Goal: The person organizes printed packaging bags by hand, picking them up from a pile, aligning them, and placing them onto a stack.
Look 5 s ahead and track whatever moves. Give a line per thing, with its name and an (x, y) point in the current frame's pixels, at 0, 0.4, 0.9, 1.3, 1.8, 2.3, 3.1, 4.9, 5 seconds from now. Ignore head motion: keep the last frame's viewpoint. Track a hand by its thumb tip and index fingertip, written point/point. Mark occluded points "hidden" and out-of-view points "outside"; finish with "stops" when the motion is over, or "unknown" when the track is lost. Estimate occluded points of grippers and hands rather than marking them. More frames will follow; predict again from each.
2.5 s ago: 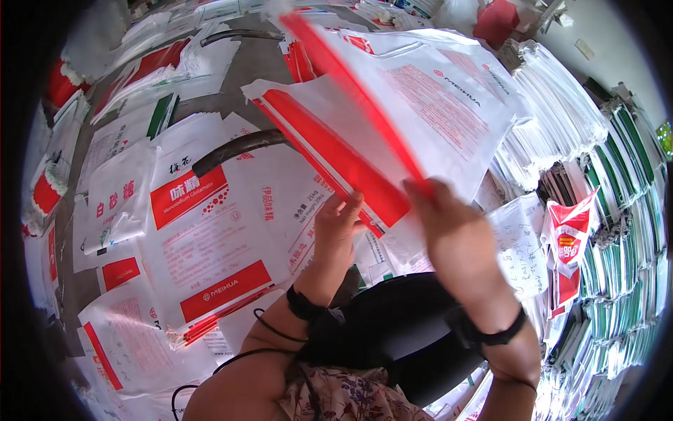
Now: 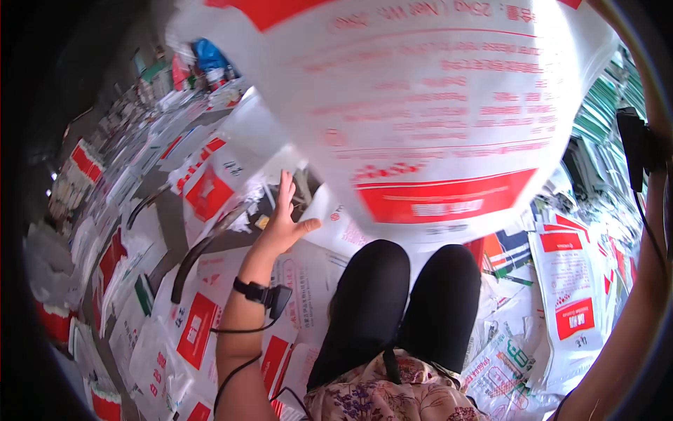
bunch of white and red printed bags: hidden (441, 153) (444, 250) (443, 239) (447, 235) (405, 251) (412, 214) (400, 224) (400, 224)
left hand: (313, 223)/(281, 175) (294, 188)/(290, 179) (313, 236)/(312, 224) (306, 224)/(300, 217) (287, 224)/(286, 214) (283, 231)/(275, 221) (361, 184)/(360, 177) (340, 252)/(344, 258) (339, 252)/(343, 257)

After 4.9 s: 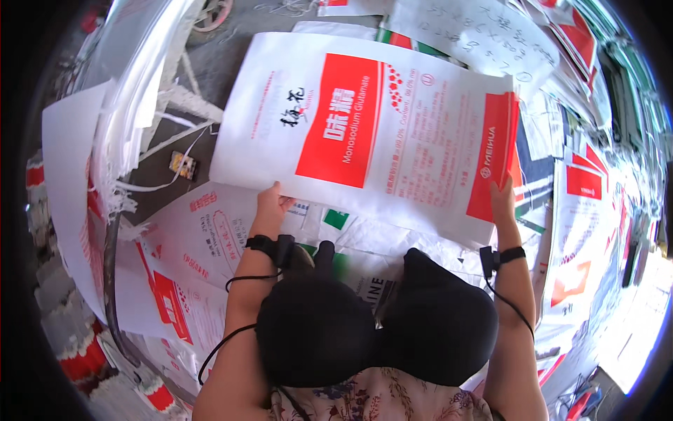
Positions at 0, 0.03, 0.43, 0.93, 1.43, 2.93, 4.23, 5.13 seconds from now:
bunch of white and red printed bags: (368, 132) (367, 132) (374, 135) (367, 134) (349, 147) stops
white and red Meihua bag: (197, 314) (197, 314) (197, 314) (197, 314) (197, 314) (201, 340) (199, 343) (135, 174)
left hand: (282, 179)/(289, 182) (281, 179)/(288, 182) (275, 179)/(282, 181) (273, 181)/(283, 185) (243, 287)/(243, 284) (263, 316)/(253, 315) (241, 326)/(241, 318) outside
right hand: (495, 183)/(506, 172) (494, 183)/(505, 172) (491, 200)/(504, 188) (487, 200)/(502, 180) (510, 217)/(517, 202) (532, 224)/(528, 198) (529, 243)/(523, 218) unknown

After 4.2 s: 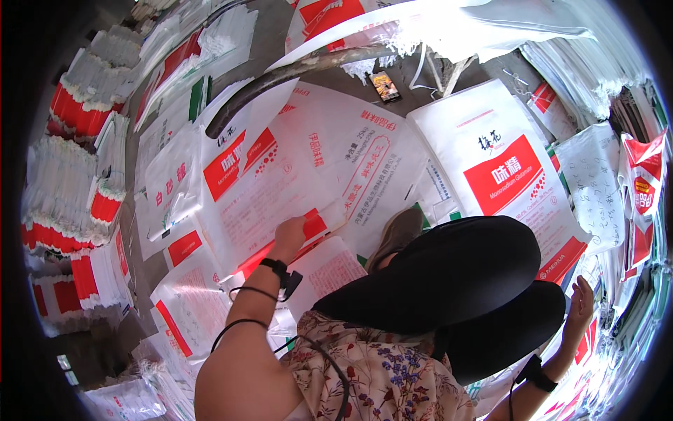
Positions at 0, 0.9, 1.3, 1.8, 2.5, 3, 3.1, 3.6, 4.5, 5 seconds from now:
white and red Meihua bag: (258, 198) (588, 129) (568, 210) (516, 209) (526, 176) (535, 183) (537, 186) (538, 202) (540, 194) (528, 187)
left hand: (303, 225)/(309, 219) (521, 239)/(549, 244) (425, 182)/(420, 174) (398, 188)/(393, 187) (418, 140)/(416, 144) (419, 148)/(416, 145) (413, 149)/(412, 146) (409, 140)/(408, 144) (403, 144)/(402, 144) (403, 147)/(392, 131)

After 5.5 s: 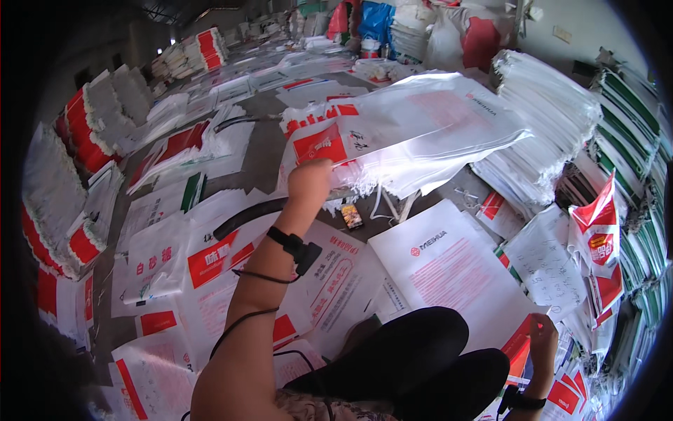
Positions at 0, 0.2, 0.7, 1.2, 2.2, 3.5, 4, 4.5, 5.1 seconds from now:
white and red Meihua bag: (352, 147) (386, 149) (384, 200) (428, 214) (467, 239) (584, 267) (507, 301) (459, 292) (463, 294)
left hand: (330, 173)/(331, 168) (407, 180)/(410, 175) (457, 259)/(459, 253) (318, 243)/(301, 224) (485, 295)/(491, 277) (445, 224)/(453, 225) (437, 253)/(436, 252) (388, 283)/(385, 284) (380, 280)/(378, 286)
right hand: (535, 321)/(534, 317) (523, 300)/(520, 295) (478, 230)/(478, 219) (530, 208)/(530, 193) (515, 250)/(513, 249) (631, 316)/(638, 299) (532, 391)/(537, 386) (517, 363)/(521, 356) (506, 367)/(518, 359)

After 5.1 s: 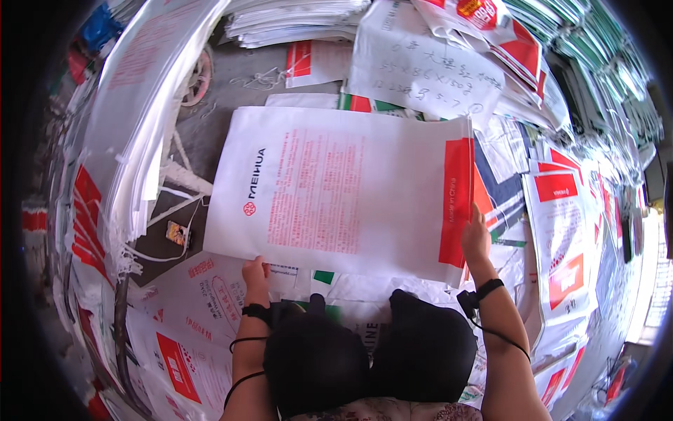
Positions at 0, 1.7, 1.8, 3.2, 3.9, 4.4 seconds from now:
white and red Meihua bag: (342, 192) (337, 188) (335, 188) (345, 172) stops
long white plastic strip: hidden hidden hidden (150, 228) (195, 367) (465, 323)
left hand: (259, 255)/(263, 262) (265, 244)/(271, 260) (265, 245)/(270, 259) (163, 225)/(164, 221) (255, 380)/(283, 347) (321, 263)/(348, 224)
right hand: (468, 223)/(476, 204) (470, 230)/(470, 211) (468, 231)/(467, 212) (440, 344)/(417, 340) (547, 318)/(533, 318) (535, 368)/(529, 364)

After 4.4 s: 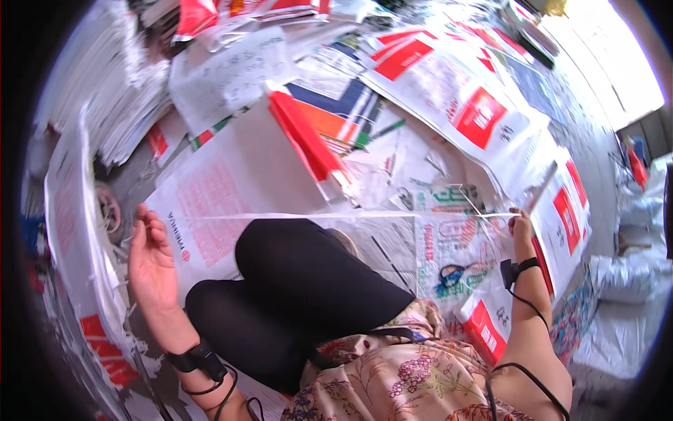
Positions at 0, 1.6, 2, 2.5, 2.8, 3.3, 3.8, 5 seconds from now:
thin white plastic strip: hidden hidden (102, 285) (97, 265) (99, 289) (107, 284) (90, 317) (90, 308)
left hand: (137, 225)/(144, 205) (121, 296)/(122, 283) (101, 292)/(102, 293) (79, 271)/(83, 271) (84, 306)/(80, 299) (94, 303)/(91, 299) (92, 315)/(91, 309) (94, 293)/(99, 292)
right hand: (518, 207)/(510, 209) (242, 199)/(223, 191) (172, 279)/(170, 282) (183, 251)/(183, 250) (186, 254)/(185, 252) (191, 255)/(187, 254) (193, 245)/(191, 245) (97, 285)/(99, 282)

